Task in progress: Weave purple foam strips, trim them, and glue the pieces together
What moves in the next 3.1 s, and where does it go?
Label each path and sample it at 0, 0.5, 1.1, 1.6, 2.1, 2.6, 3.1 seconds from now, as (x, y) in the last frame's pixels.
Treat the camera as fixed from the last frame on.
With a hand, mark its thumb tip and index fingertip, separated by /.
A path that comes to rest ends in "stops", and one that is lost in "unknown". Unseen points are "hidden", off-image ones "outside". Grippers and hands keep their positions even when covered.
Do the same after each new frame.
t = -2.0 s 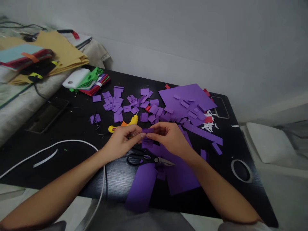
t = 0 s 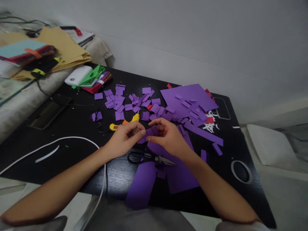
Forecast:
woven purple foam piece: (148, 134) (158, 129) (164, 137) stops
yellow hot glue gun: (133, 120) (133, 120) (131, 125) (129, 115) (143, 136) stops
left hand: (146, 131)/(144, 135) (134, 119)/(132, 124) (122, 131)/(127, 123) (129, 125)/(130, 117) (144, 140)/(143, 140) (144, 140)/(141, 140) (145, 140)/(137, 141)
right hand: (146, 139)/(149, 127) (157, 132)/(159, 125) (166, 139)/(169, 137) (165, 140)/(166, 137) (165, 137)/(168, 135) stops

